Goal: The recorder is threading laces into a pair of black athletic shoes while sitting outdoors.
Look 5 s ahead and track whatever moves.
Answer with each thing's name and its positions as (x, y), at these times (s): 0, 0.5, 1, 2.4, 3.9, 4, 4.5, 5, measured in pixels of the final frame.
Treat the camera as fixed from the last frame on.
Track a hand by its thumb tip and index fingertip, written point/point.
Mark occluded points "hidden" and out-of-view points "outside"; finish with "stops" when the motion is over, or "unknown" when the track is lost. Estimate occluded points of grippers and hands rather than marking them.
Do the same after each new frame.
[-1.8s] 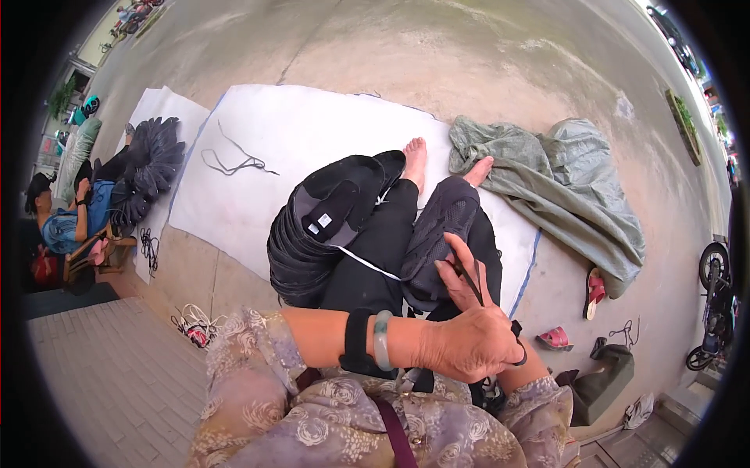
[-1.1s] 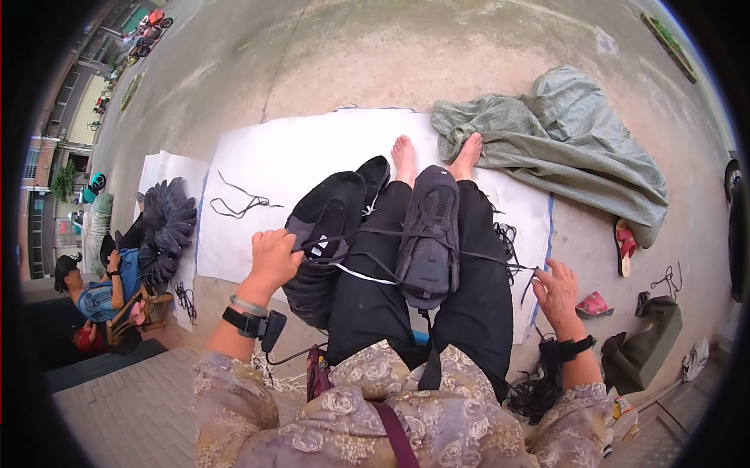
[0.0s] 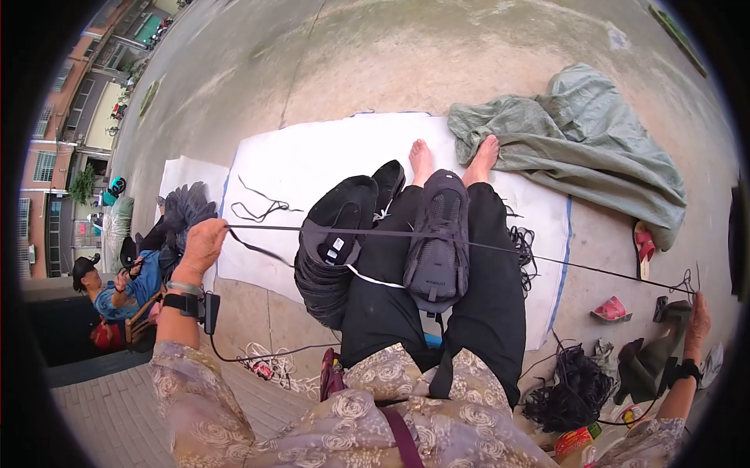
left hand: (225, 229)/(224, 225) (145, 209)/(148, 217) (434, 263)/(429, 266) (400, 222)/(409, 228) (426, 256)/(429, 269) (430, 258)/(430, 268) (426, 228)/(420, 235) (431, 231)/(418, 230)
right hand: (698, 303)/(700, 294) (714, 296)/(712, 300) (477, 250)/(474, 259) (462, 244)/(472, 238) (430, 272)/(430, 253) (431, 273)/(432, 253) (460, 253)/(460, 252) (457, 253)/(456, 248)

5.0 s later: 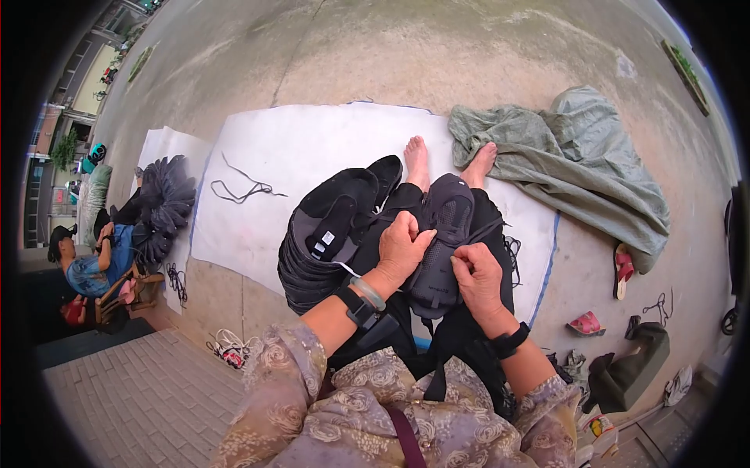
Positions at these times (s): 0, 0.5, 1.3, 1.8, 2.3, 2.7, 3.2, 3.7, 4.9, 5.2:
dark gray athletic shoe upper: (442, 242) (449, 225) (442, 226) (443, 247) (439, 244) (439, 244) (439, 244) (443, 243) stops
black shoelace: (444, 238) (450, 221) (439, 221) (435, 252) (446, 239) (444, 240) (447, 246) (466, 243) stops
left hand: (430, 235)/(417, 232) (419, 254)/(417, 231) (403, 246)/(415, 231) (412, 250)/(419, 231) (401, 228)/(406, 202) (406, 211)/(406, 223) (418, 250)/(426, 237) (457, 254)/(456, 248) stops
right hand: (455, 261)/(456, 255) (431, 252)/(434, 241) (426, 251)/(430, 243) (562, 366)/(567, 364) (476, 270)/(479, 257) (465, 268)/(468, 265) (537, 327)/(539, 324) (455, 278)/(471, 248) (466, 277)/(470, 266) (464, 275)/(465, 256)

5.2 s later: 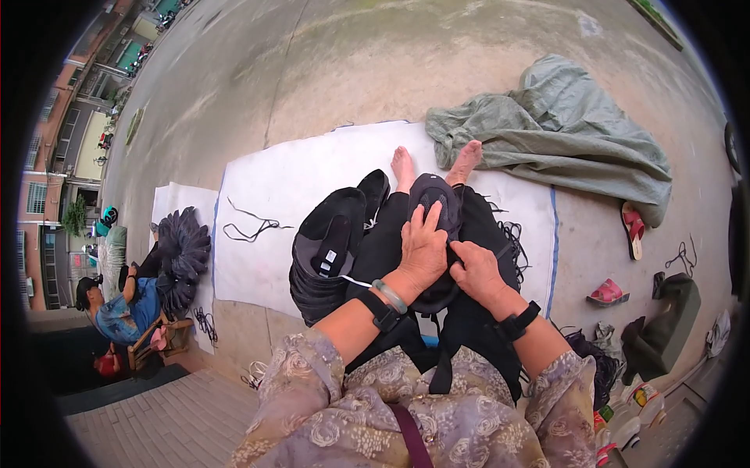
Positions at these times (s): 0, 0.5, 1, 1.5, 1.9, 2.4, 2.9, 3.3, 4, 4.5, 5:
black shoelace: (450, 239) (422, 242) (428, 234) (433, 239) (426, 245) (424, 248) (421, 247) (419, 245) (415, 245) (425, 238) (432, 231)
left hand: (443, 244)/(439, 242) (276, 273)/(277, 269) (387, 248)/(383, 242) (401, 257)/(388, 262) (319, 292)/(310, 304) (287, 319)/(279, 332) (274, 279)/(263, 293) (262, 281)/(261, 277) (152, 256)/(153, 264) (385, 262)/(387, 273) (438, 261)/(430, 259)
right hand: (455, 265)/(452, 247) (462, 267)/(457, 249) (449, 246)/(445, 233) (467, 235)/(467, 229) (463, 235)/(464, 231) (455, 245)/(458, 245) (468, 264)/(477, 265) (498, 271)/(502, 270) (697, 271)/(697, 269) (470, 262)/(465, 264) (460, 238)/(455, 251)

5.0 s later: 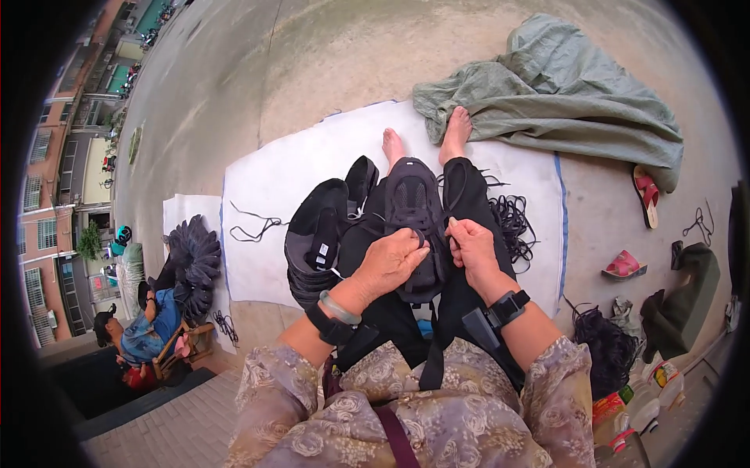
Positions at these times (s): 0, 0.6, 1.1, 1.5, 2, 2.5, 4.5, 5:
black shoelace: (417, 218) (419, 218) (421, 221) (414, 222) (411, 224) (413, 220) (454, 220) (422, 226)
left hand: (424, 249)/(417, 248) (420, 234)/(425, 235) (407, 232)/(417, 229) (367, 231)/(379, 237) (383, 229)/(382, 231) (397, 226)/(394, 218) (400, 249)/(401, 228) (390, 222)/(381, 207)
right hand: (449, 222)/(445, 236) (445, 214)/(446, 216) (445, 228)/(448, 224) (444, 230)/(447, 225) (449, 232)/(449, 225) (430, 242)/(429, 232) (582, 300)/(584, 303) (501, 268)/(500, 252)

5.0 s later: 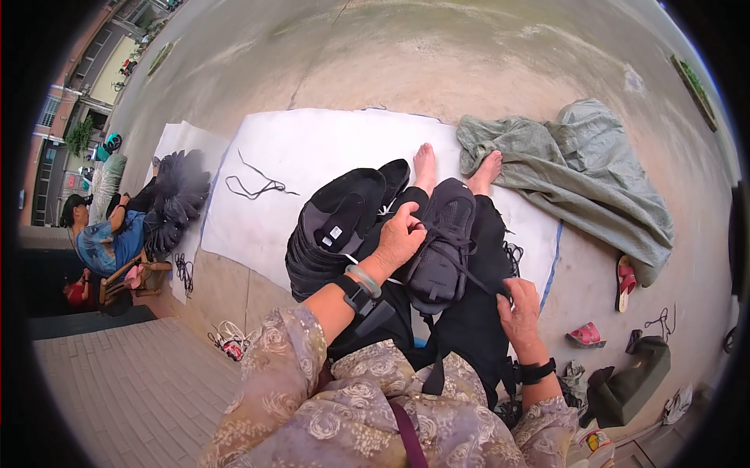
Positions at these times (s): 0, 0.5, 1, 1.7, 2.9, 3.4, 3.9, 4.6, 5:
black shoelace: (449, 242) (449, 242) (463, 245) (464, 251) (450, 246) (446, 247) (448, 249) (454, 248) (447, 245)
left hand: (421, 228)/(417, 211) (424, 245)/(432, 228) (456, 255)/(455, 251) (456, 259)/(453, 253) (409, 246)/(407, 236) (347, 255)/(341, 259) (354, 235)/(346, 243) (204, 211)/(201, 202) (333, 215)/(333, 239)
right hand: (502, 301)/(507, 287) (491, 326)/(493, 323) (455, 275)/(470, 257) (469, 280)/(467, 254) (477, 263)/(483, 247) (466, 260)/(470, 253) (500, 284)/(503, 283) (659, 328)/(661, 324) (522, 291)/(517, 298)

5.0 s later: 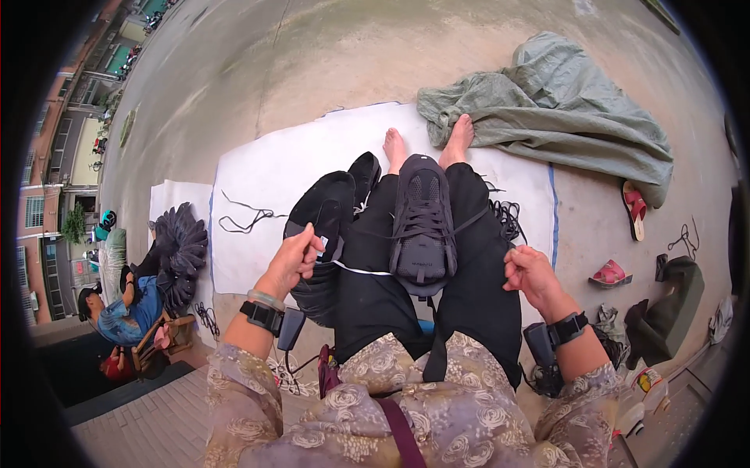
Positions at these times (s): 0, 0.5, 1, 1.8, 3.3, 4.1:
black shoelace: (423, 225) (424, 221) (423, 220) (419, 216) (422, 213) (404, 222)
left hand: (306, 228)/(314, 251) (377, 196)/(386, 211) (372, 223)/(380, 234) (379, 217)/(387, 230) (414, 227)/(401, 233) (403, 237)/(403, 222)
right hand: (518, 250)/(514, 259) (453, 228)/(452, 228) (445, 232)/(445, 232) (437, 237)/(441, 239) (439, 237)/(441, 246) (412, 238)/(412, 229)

